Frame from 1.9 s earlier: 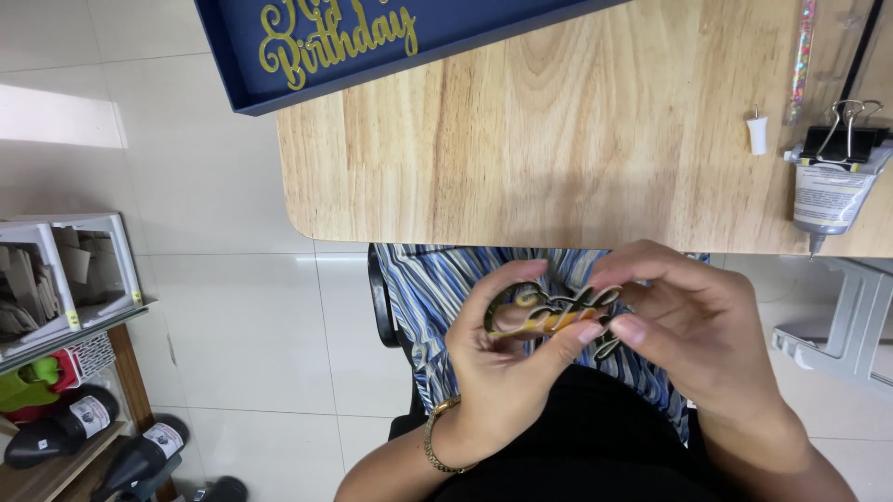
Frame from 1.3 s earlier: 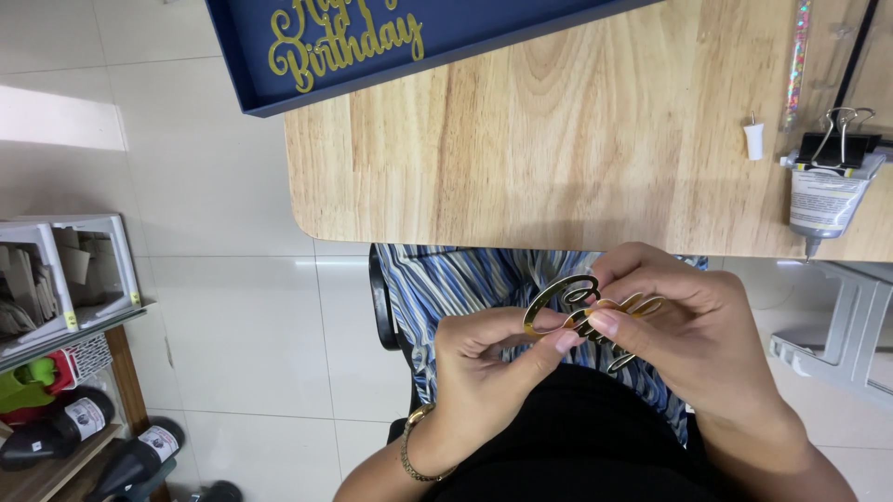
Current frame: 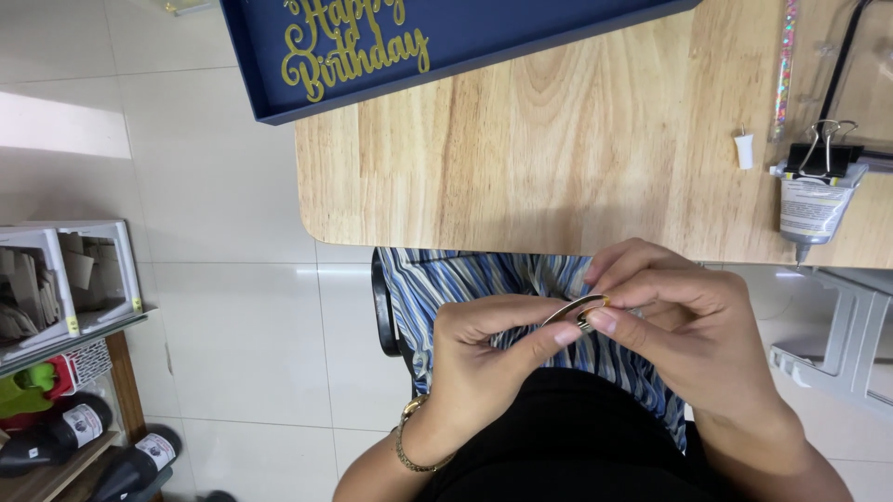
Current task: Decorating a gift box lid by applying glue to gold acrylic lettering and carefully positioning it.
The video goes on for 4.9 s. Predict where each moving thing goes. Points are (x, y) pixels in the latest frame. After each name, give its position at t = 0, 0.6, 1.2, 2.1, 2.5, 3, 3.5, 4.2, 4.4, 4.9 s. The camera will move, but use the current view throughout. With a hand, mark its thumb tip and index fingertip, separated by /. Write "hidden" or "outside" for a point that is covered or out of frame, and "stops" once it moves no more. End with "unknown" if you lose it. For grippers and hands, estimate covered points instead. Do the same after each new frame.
gold acrylic "Cathy" lettering: (582, 314) (593, 324) (580, 325) (590, 329) (592, 340) (593, 357) (593, 354) (595, 341) (604, 327) (604, 336)
left hand: (575, 333)/(576, 305) (571, 324)/(579, 321) (578, 329)/(587, 321) (570, 328)/(578, 322) (578, 333)/(581, 334) (563, 336)/(566, 344) (575, 342)/(572, 350) (565, 326)/(574, 304) (503, 321)/(563, 283) (554, 321)/(562, 323)
right hand: (595, 321)/(600, 315) (584, 322)/(580, 309) (574, 328)/(577, 315) (603, 309)/(600, 305) (601, 311)/(604, 323) (633, 301)/(638, 330) (605, 326)/(608, 331) (613, 349)/(601, 328) (605, 332)/(612, 319) (604, 330)/(598, 309)

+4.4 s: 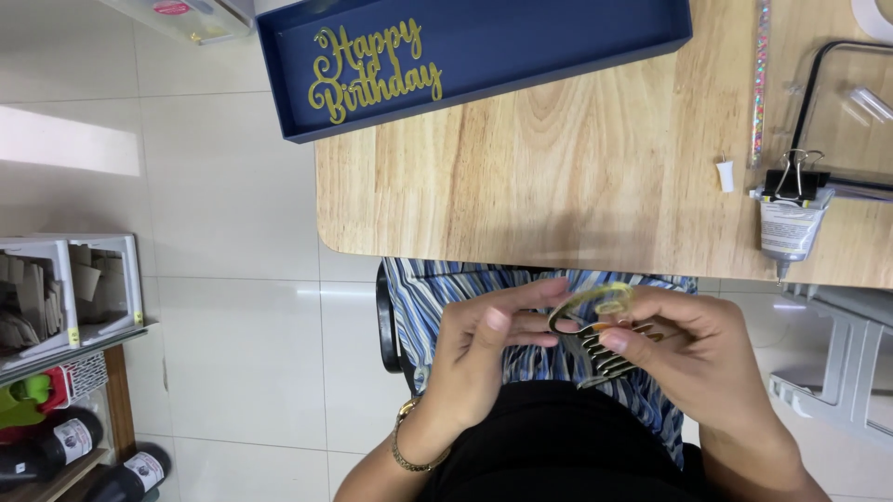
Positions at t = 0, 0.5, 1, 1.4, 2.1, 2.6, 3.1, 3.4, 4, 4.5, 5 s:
gold acrylic "Cathy" lettering: (601, 335) (601, 338) (593, 337) (595, 344) (590, 322) (575, 316) (590, 306) (532, 298) (561, 186) (562, 206) (562, 206)
glue tube with binder clip: (791, 222) (791, 222) (791, 222) (791, 222) (791, 222) (791, 222) (791, 222) (791, 222) (831, 225) outside outside
small white glue cap: (726, 176) (726, 176) (726, 176) (726, 176) (726, 176) (726, 176) (726, 176) (726, 176) (726, 176) (740, 231) (763, 319)
left hand: (510, 317)/(563, 289) (555, 322)/(563, 324) (551, 319)/(557, 322) (548, 318)/(557, 317) (559, 331)/(553, 295) (574, 323)/(550, 265) (577, 325)/(552, 252) (528, 303)/(512, 247) (558, 182)/(548, 141) (727, 177)/(734, 181) (796, 342)/(790, 312)
right hand: (603, 339)/(608, 327) (601, 336)/(596, 316) (608, 325)/(605, 316) (620, 314)/(602, 309) (596, 327)/(592, 315) (617, 304)/(628, 297) (610, 317)/(611, 316) outside (819, 239)/(821, 259) outside/(852, 238) outside/(886, 262)

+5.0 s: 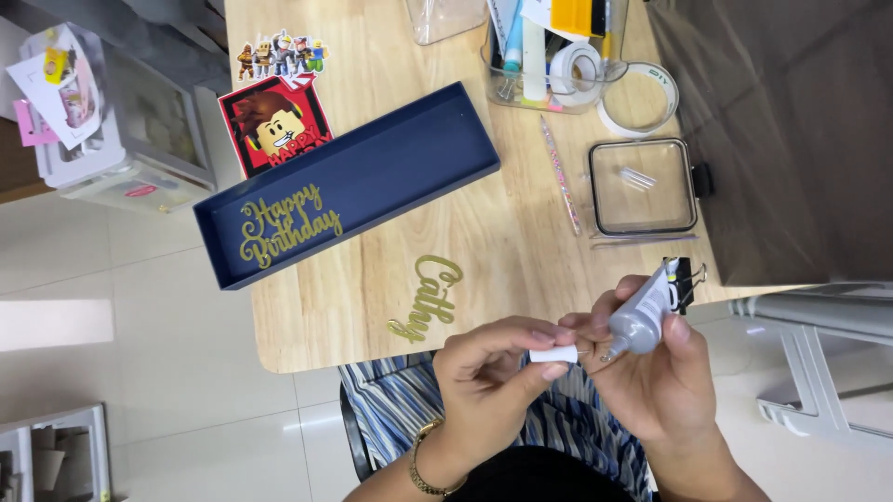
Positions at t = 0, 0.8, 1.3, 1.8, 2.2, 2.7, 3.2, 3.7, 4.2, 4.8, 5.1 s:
gold acrylic "Cathy" lettering: (430, 298) (430, 298) (430, 298) (430, 298) (430, 298) (426, 292) (419, 317) (385, 332) (477, 387) (485, 391) (485, 393)
glue tube with binder clip: (647, 310) (641, 338) (638, 336) (644, 368) (619, 321) (587, 290) (497, 250) stops
small white glue cap: (554, 354) (543, 386) (542, 386) (555, 377) (566, 357) (570, 343) (518, 292) stops
colorful patterned craft pen: (561, 174) (561, 174) (561, 174) (561, 174) (561, 174) (561, 174) (553, 166) (604, 223) (593, 339) (600, 375) (619, 434)
left hand: (563, 366)/(551, 345) (552, 400)/(537, 380) (552, 398)/(535, 379) (567, 388)/(556, 366) (574, 364)/(555, 347) (443, 321)/(418, 292) (414, 353)/(410, 331) (382, 365)/(378, 367) (480, 431)/(466, 442) (491, 403)/(496, 390) (482, 403)/(492, 376)
right hand: (671, 323)/(620, 296) (653, 348)/(609, 315) (650, 346)/(608, 313) (626, 390)/(620, 345) (616, 344)/(588, 320) (587, 307)/(592, 313) (551, 177)/(572, 166) (605, 221)/(605, 217) (556, 365)/(556, 326) (552, 362)/(556, 339) (621, 443)/(598, 411)

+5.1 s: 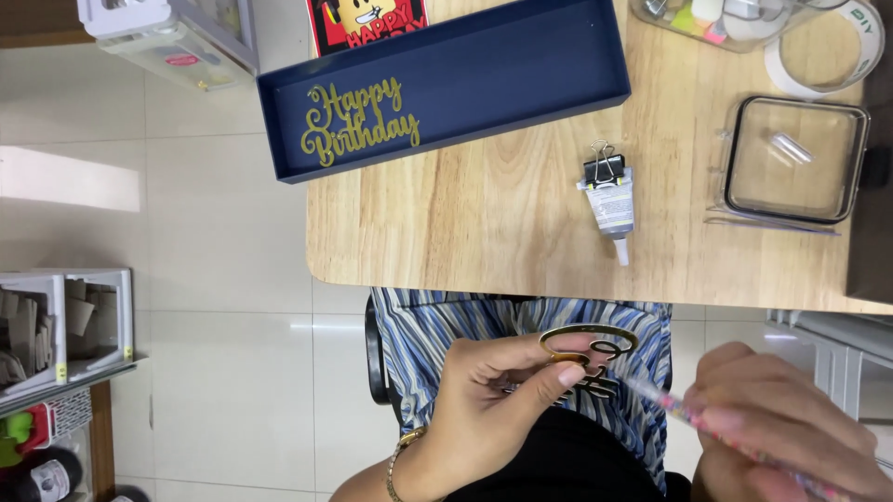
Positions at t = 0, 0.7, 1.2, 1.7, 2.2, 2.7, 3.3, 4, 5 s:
gold acrylic "Cathy" lettering: (589, 361) (585, 371) (584, 368) (576, 350) (576, 346) (571, 338) stops
colorful patterned craft pen: (733, 439) (705, 432) (723, 429) (700, 430) (682, 424) (685, 427) (677, 427) (668, 426) (676, 424)
left hand: (578, 370)/(593, 342) (577, 375)/(596, 353) (572, 380)/(584, 354) (562, 361)/(582, 332) (557, 354)/(580, 321) (552, 346)/(577, 317) (554, 351)/(576, 320) stops
right hand: (736, 451)/(713, 409) (742, 460)/(699, 407) (757, 460)/(722, 405) (734, 464)/(694, 411) (679, 437)/(662, 396) (685, 438)/(660, 397) (676, 447)/(650, 394) (663, 440)/(641, 392) (664, 438)/(642, 388)

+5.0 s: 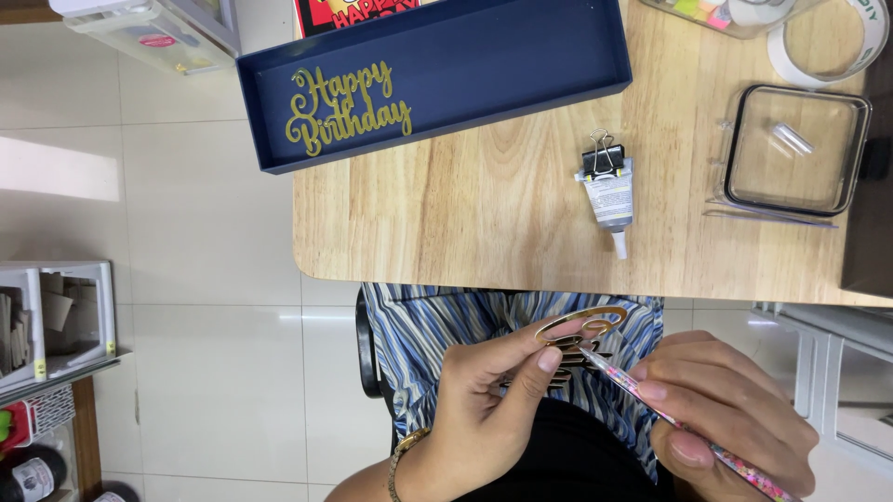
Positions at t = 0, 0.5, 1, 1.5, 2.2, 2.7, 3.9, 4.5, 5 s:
gold acrylic "Cathy" lettering: (578, 344) (582, 344) (566, 332) (568, 328) (570, 340) (588, 336) (566, 269) (543, 319) (540, 308)
colorful patterned craft pen: (684, 425) (692, 425) (817, 407) (652, 353) (653, 366) (673, 337) (639, 338) (631, 379) (622, 340)
left hand: (557, 351)/(586, 320) (560, 351)/(588, 320) (570, 354)/(571, 307) (546, 329)/(571, 289) (583, 355)/(528, 239) (529, 312)/(496, 243) (539, 336)/(539, 308) (521, 321)/(535, 261) (502, 281)/(516, 274)
right hand: (671, 440)/(647, 387) (683, 436)/(650, 385) (773, 389)/(714, 393) (582, 340)/(579, 357) (588, 352)/(595, 370) (608, 340)/(616, 366) (572, 336)/(576, 335) (564, 366)/(572, 360) (576, 336)/(576, 325)

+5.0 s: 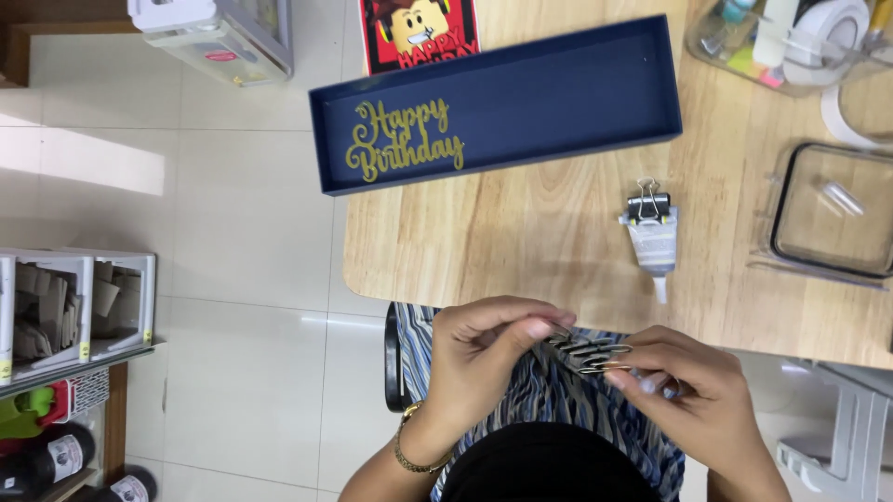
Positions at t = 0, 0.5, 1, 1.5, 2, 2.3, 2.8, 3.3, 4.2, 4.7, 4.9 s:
gold acrylic "Cathy" lettering: (583, 350) (563, 198) (515, 112) (531, 116) (531, 116) (531, 116) (531, 116) (531, 116) (531, 116) hidden hidden
colorful patterned craft pen: (659, 386) (650, 214) (573, 61) (735, 189) (731, 227) (714, 244) stops
red Roblox birthday topper: (419, 25) (419, 25) (419, 25) (424, 12) outside outside (479, 182) (481, 212) (472, 230) (500, 135) (568, 149)
left hand: (549, 321)/(561, 315) (461, 248)/(458, 241) (365, 200)/(375, 193) outside/(363, 14) outside outside (407, 182)/(416, 184) (427, 210)/(430, 194) (399, 225)/(398, 198) (364, 168)/(382, 131) (499, 202)/(467, 158)
right hand: (611, 377)/(613, 366) (630, 234)/(635, 219) (571, 91)/(583, 89) (730, 216)/(736, 198) (719, 253)/(736, 232) (737, 226)/(771, 203) outside outside outside (628, 290)/(605, 256) (616, 341)/(588, 305)

